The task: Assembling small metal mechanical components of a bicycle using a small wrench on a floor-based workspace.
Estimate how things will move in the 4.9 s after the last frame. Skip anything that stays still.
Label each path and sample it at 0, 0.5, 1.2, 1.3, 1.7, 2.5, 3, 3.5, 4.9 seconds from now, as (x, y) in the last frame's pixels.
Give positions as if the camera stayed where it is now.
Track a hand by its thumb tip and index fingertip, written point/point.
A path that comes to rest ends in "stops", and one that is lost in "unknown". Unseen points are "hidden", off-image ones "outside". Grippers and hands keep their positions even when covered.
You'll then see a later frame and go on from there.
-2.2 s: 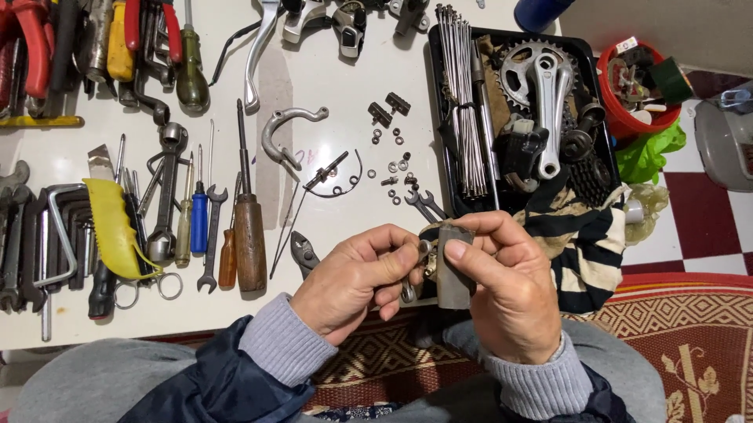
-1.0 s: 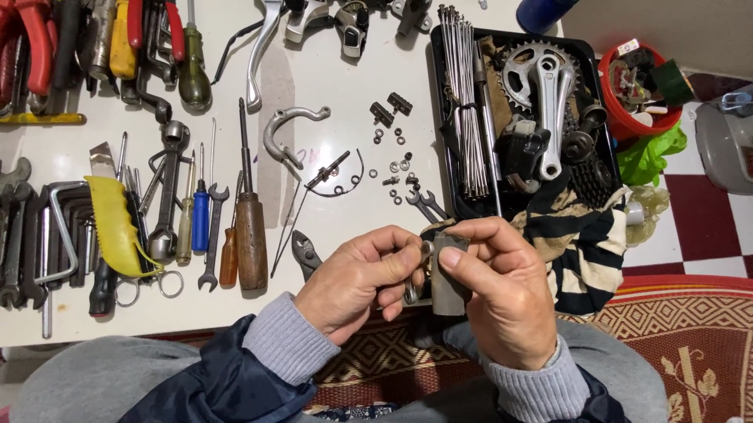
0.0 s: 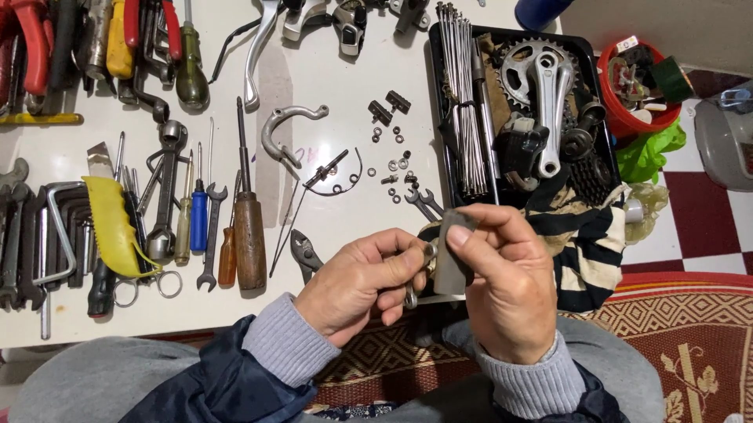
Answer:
curved silver brake caliper arm: (419, 263) (417, 261) (416, 259) (418, 261) (416, 258) (419, 260) (417, 260) (418, 259) (422, 246)
folded gray sandpaper: (452, 255) (446, 273) (444, 277) (448, 266) (458, 249) (445, 267) (444, 266) (446, 276) (445, 273)
left hand: (417, 254)/(423, 258) (410, 248)/(416, 253) (410, 249)/(416, 254) (414, 250)/(420, 257) (408, 246)/(415, 251) (413, 248)/(414, 259) (410, 248)/(414, 258) (412, 249)/(416, 258) (422, 266)/(431, 237)
right hand: (462, 238)/(462, 216) (452, 256)/(450, 232) (450, 261)/(450, 236) (457, 248)/(456, 224) (476, 235)/(473, 210) (455, 249)/(459, 227) (451, 247)/(453, 229) (449, 259)/(453, 240) (459, 253)/(446, 230)

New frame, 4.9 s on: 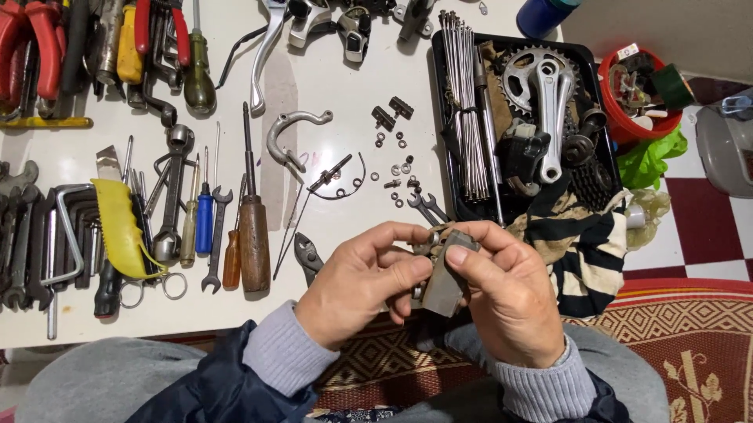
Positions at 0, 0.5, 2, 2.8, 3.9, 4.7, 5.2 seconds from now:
curved silver brake caliper arm: (424, 249) (424, 250) (399, 240) stops
folded gray sandpaper: (446, 276) (450, 273) (448, 259) (442, 261) stops
left hand: (424, 269)/(432, 240) (416, 262)/(429, 242) (411, 256)/(399, 216) (410, 256)/(399, 234) (407, 253)/(395, 234) (410, 256)/(400, 235) (410, 258)/(404, 236)
right hand: (461, 256)/(447, 233) (459, 254)/(461, 235) (453, 239)/(451, 225) (444, 247)/(442, 232) (440, 249)/(442, 236) (458, 240)/(457, 238) (450, 250)/(457, 246)

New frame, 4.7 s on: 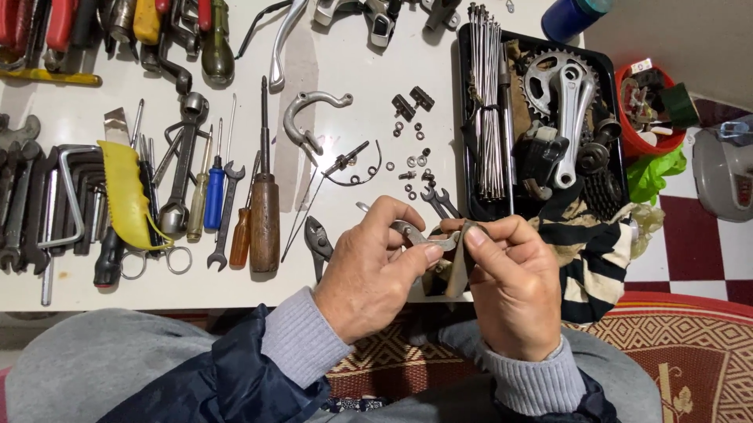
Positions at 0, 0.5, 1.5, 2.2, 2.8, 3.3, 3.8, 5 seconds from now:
folded gray sandpaper: (460, 258) (460, 262) (462, 274) (456, 275) (468, 263) (451, 263) stops
right hand: (479, 238)/(478, 236) (469, 246)/(477, 243) (473, 250)/(479, 250) (461, 255)/(470, 252) (491, 242)/(495, 242) (457, 240)/(460, 234) (462, 242)/(467, 237) (461, 245)/(468, 242)

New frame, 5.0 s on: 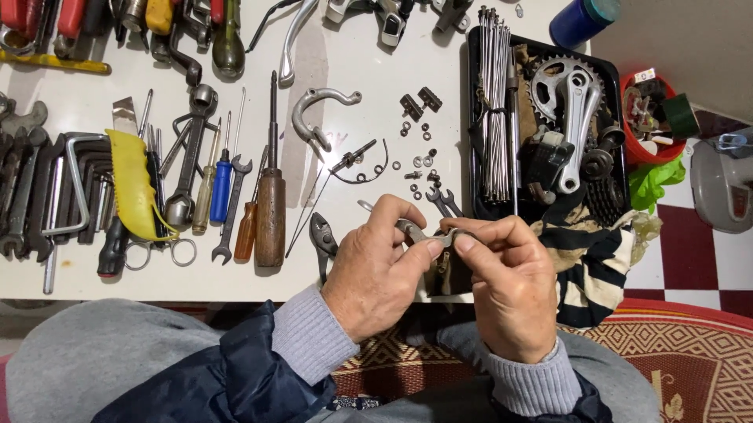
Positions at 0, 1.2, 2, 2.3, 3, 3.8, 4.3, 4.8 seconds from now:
folded gray sandpaper: (454, 261) (462, 258) (463, 273) (461, 274) (458, 278) stops
right hand: (467, 246)/(474, 243) (475, 240)/(484, 237) (466, 249)/(474, 250) (458, 249)/(461, 249) (457, 255)/(465, 256) (452, 258)/(460, 257) (454, 264)/(465, 263) (453, 257)/(458, 255)

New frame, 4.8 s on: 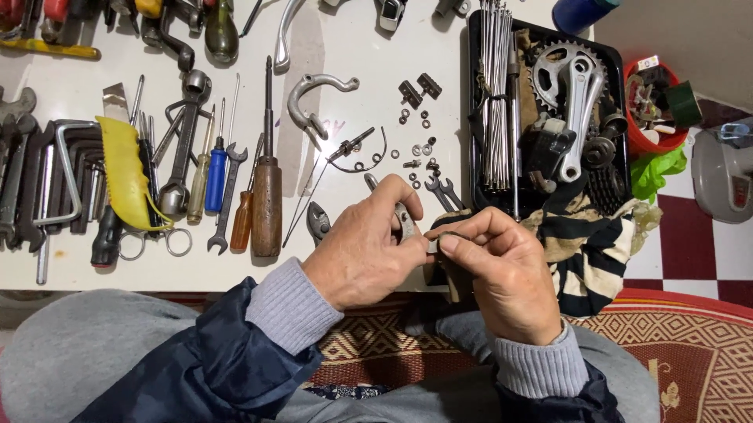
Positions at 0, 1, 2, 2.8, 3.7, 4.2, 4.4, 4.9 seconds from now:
right hand: (452, 245)/(458, 242) (469, 238)/(474, 235) (455, 251)/(462, 248) (453, 250)/(460, 245) (452, 236)/(457, 231) (463, 240)/(470, 237) (458, 241)/(465, 241) (464, 239)/(467, 232)

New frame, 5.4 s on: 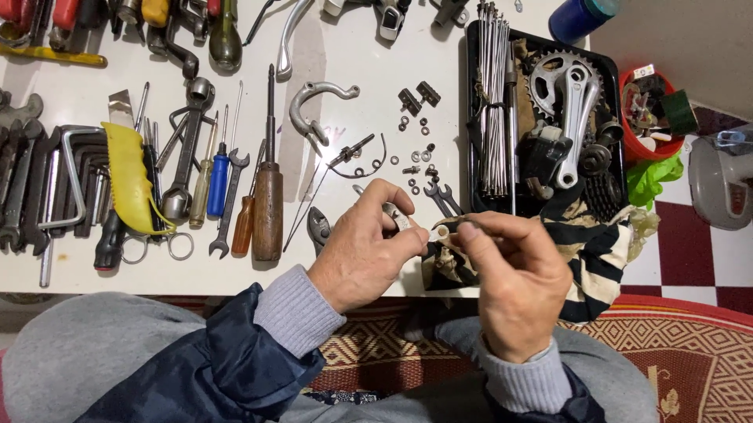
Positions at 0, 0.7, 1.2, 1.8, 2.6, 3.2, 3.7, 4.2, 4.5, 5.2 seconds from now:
folded gray sandpaper: (462, 239) (444, 241) (472, 228) (445, 236) (448, 248) (449, 246) (446, 250) (471, 245) (452, 256) (449, 257)
right hand: (463, 234)/(476, 222) (450, 251)/(458, 217) (477, 232)/(486, 216) (452, 245)/(460, 224) (460, 239)/(465, 239) (462, 232)/(461, 230) (456, 238)/(460, 235) (487, 222)/(479, 223) (458, 240)/(460, 239) (456, 247)/(458, 246)

